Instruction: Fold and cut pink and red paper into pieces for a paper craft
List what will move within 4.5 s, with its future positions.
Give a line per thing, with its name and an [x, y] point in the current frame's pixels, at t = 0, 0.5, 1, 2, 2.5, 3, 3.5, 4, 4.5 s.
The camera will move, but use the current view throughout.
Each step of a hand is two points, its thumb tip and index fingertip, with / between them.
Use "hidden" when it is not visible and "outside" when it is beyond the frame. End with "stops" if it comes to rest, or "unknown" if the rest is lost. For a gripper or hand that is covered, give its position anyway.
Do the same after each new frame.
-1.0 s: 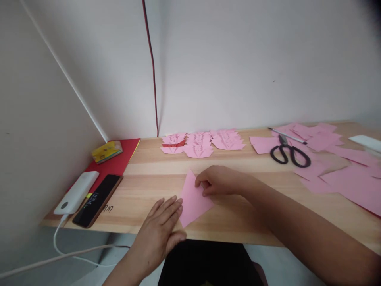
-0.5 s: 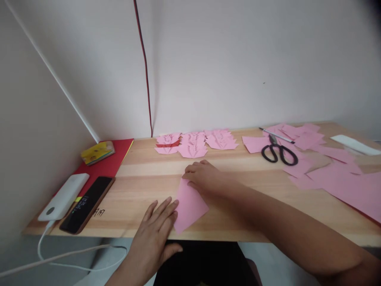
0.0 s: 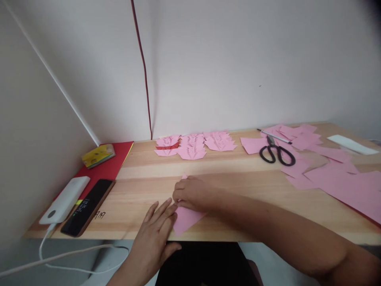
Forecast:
folded pink paper sheet: [187, 212] [186, 207] [189, 210] [185, 201] [186, 202] stops
left hand: [179, 241]/[180, 218] [186, 246]/[180, 218] [181, 242]/[179, 225] [174, 218]/[169, 229] [175, 218]/[169, 228] [174, 218]/[169, 228] [175, 218]/[172, 215] [175, 223]/[192, 216] [167, 229]/[187, 220]
right hand: [180, 201]/[180, 200] [192, 211]/[181, 194] [207, 254]/[189, 216] [194, 197]/[201, 204] [193, 200]/[200, 199] [193, 201]/[200, 199] [194, 200]/[199, 199] [195, 197]/[197, 194] [201, 207]/[199, 199]

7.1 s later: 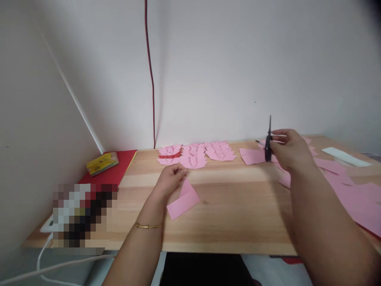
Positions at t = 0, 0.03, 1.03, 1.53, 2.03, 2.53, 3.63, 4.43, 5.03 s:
folded pink paper sheet: [185, 199] [185, 199] [186, 202] [186, 202] [187, 200] [183, 198] [182, 198] [178, 202] [177, 205]
black-handled scissors: [268, 142] [265, 141] [206, 175] [206, 168] [216, 176] [203, 187] [193, 190] [191, 194] [187, 197]
left hand: [188, 170]/[185, 176] [188, 170]/[186, 175] [197, 171]/[197, 179] [201, 176]/[198, 179] [192, 201]/[181, 199] [187, 200]/[185, 199] [178, 200]/[187, 198] [176, 201]/[187, 197] [173, 204]/[182, 199]
right hand: [264, 142]/[270, 135] [260, 141]/[264, 134] [201, 176]/[199, 175] [206, 162]/[199, 172] [210, 175]/[218, 184] [203, 191]/[207, 193] [196, 196]/[194, 195] [196, 202]/[192, 202] [192, 205]/[193, 204]

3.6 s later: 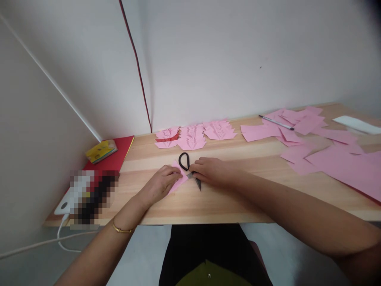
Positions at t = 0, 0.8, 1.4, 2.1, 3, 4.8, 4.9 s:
folded pink paper sheet: [179, 178] [176, 182] [175, 185] [174, 185] [175, 182] [173, 175] [171, 175]
black-handled scissors: [191, 170] [188, 174] [185, 177] [181, 184] [176, 201] [307, 136] [307, 136]
left hand: [177, 180]/[185, 178] [174, 182]/[185, 177] [172, 185]/[180, 179] [171, 186]/[176, 185] [169, 184]/[172, 185] [173, 170]/[168, 167] [172, 171]/[170, 168]
right hand: [194, 176]/[192, 175] [194, 181]/[191, 181] [190, 184]/[192, 183] [186, 195]/[188, 193] [181, 213]/[183, 208] unknown

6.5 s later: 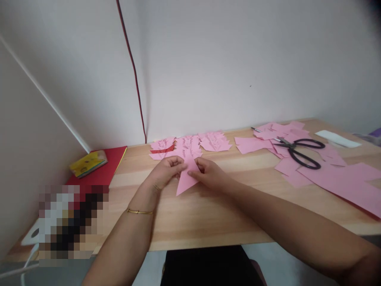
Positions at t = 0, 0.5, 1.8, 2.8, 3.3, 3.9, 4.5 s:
folded pink paper sheet: [187, 176] [195, 183] [191, 169] [184, 165] [184, 168] [186, 170] [196, 179]
black-handled scissors: [298, 149] [298, 149] [298, 149] [307, 149] [308, 148] [310, 147] [213, 158]
left hand: [186, 162]/[183, 166] [197, 173]/[189, 176] [178, 153]/[177, 158] [182, 156]/[180, 153] [184, 159]/[183, 157] [186, 160]/[184, 158] [197, 169]/[200, 162]
right hand: [190, 171]/[192, 171] [194, 163]/[199, 170] [194, 164]/[199, 167] [272, 141]/[280, 137] unknown

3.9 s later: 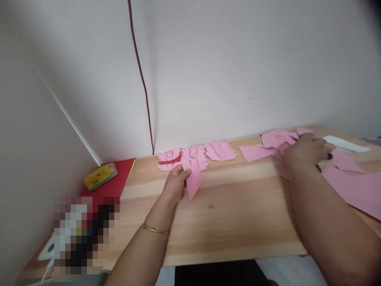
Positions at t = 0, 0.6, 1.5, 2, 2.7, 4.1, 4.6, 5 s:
folded pink paper sheet: [194, 180] [204, 189] [202, 181] [199, 179] [195, 178] [195, 185] stops
black-handled scissors: [316, 154] [221, 170] [207, 163] [214, 167] [213, 179] stops
left hand: [193, 170]/[191, 168] [205, 179]/[207, 172] [199, 171]/[202, 166] [196, 169]/[195, 166] [191, 166]/[191, 163] [196, 170]/[197, 165] [198, 171]/[199, 167] [198, 172]/[198, 168]
right hand: [293, 143]/[304, 136] [217, 161]/[212, 159] [204, 172]/[197, 167] [203, 178]/[206, 163] [207, 190]/[207, 181] [203, 191]/[207, 183] [202, 194]/[209, 183] [204, 188]/[209, 184]

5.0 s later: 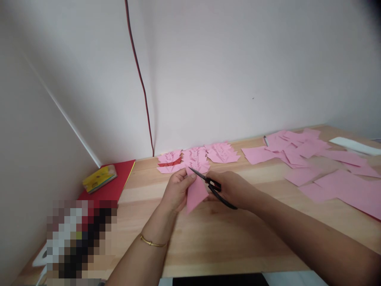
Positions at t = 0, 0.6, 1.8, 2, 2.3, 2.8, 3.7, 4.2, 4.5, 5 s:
folded pink paper sheet: [196, 192] [199, 194] [195, 185] [193, 185] [192, 185] [204, 196] [215, 174] [208, 169] [208, 181] [209, 189]
black-handled scissors: [212, 187] [211, 187] hidden hidden [291, 152] [293, 157] stops
left hand: [199, 176]/[199, 171] [196, 171]/[195, 173] [188, 169]/[184, 171] [186, 167]/[182, 172] [184, 167]/[181, 171] [205, 178]/[203, 181] [196, 184]/[195, 187] [184, 167]/[187, 171] [181, 164]/[194, 169] [199, 183]/[204, 186]
right hand: [205, 193]/[211, 188] [210, 186]/[210, 188] unknown

